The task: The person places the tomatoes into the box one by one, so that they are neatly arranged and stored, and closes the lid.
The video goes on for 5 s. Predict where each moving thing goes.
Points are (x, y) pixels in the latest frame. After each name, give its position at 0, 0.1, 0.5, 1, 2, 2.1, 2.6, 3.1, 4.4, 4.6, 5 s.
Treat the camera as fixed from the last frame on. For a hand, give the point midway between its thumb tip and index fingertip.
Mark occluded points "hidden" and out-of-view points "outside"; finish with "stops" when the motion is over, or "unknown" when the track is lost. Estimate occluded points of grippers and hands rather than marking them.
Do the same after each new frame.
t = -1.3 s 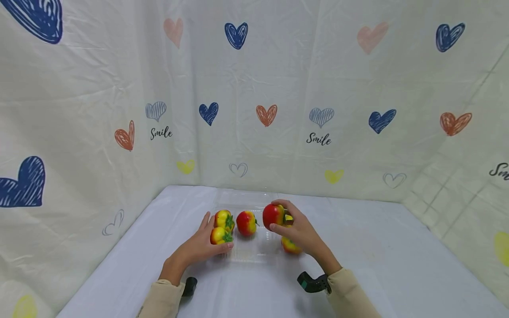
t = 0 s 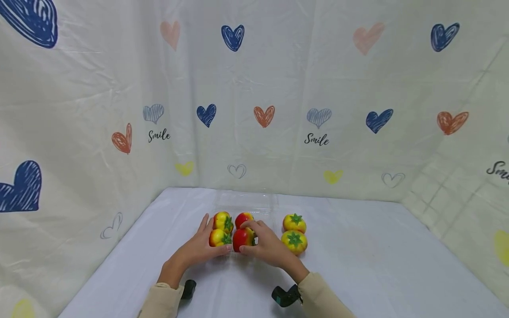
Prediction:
right hand: (246, 240) (245, 240) (244, 240) (246, 238) (254, 231) (255, 228) (271, 216) (296, 210) (300, 219) (302, 219) (307, 215)

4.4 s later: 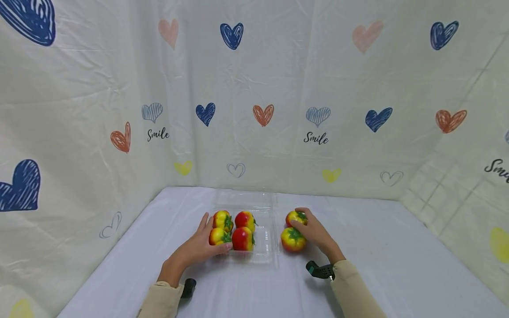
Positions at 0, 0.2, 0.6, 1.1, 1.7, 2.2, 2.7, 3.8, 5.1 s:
red and yellow tomato: (297, 220) (297, 221) (300, 218) (304, 209) (287, 207) (271, 211) (267, 217) (263, 223) (263, 223)
right hand: (300, 218) (301, 218) (307, 214) (308, 203) (292, 204) (280, 208) (274, 215) (270, 222) (279, 213)

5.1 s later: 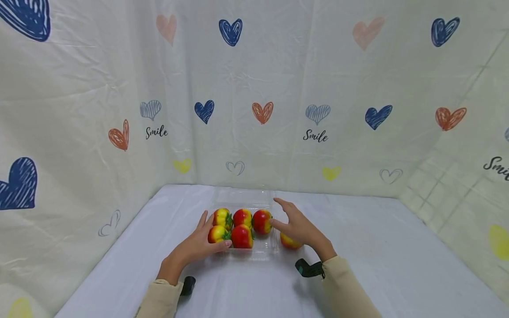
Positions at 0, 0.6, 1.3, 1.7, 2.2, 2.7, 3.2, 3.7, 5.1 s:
red and yellow tomato: (291, 238) (291, 238) (290, 236) (292, 233) (292, 220) (286, 217) (275, 216) (265, 228) (264, 237)
right hand: (279, 211) (290, 228) (294, 243) (295, 239) (294, 221) (290, 214) (281, 211) (270, 225) (272, 221)

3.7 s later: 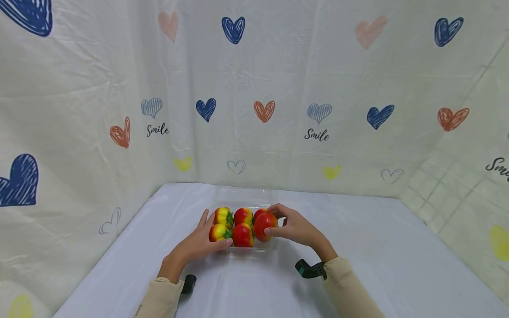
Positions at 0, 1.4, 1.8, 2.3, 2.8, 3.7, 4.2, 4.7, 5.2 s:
red and yellow tomato: (266, 227) (264, 236) stops
right hand: (271, 224) (273, 221) (283, 209) (282, 209) (282, 209) (283, 210) (284, 215) stops

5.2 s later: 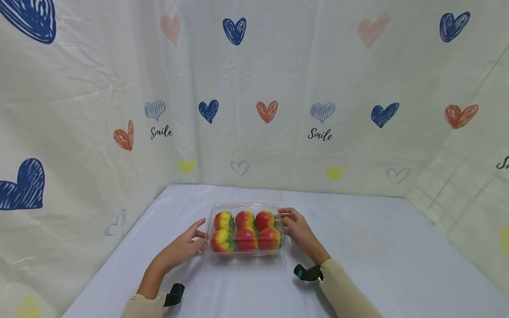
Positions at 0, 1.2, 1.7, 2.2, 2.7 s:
right hand: (287, 215) (286, 217) (290, 230) (292, 239) unknown

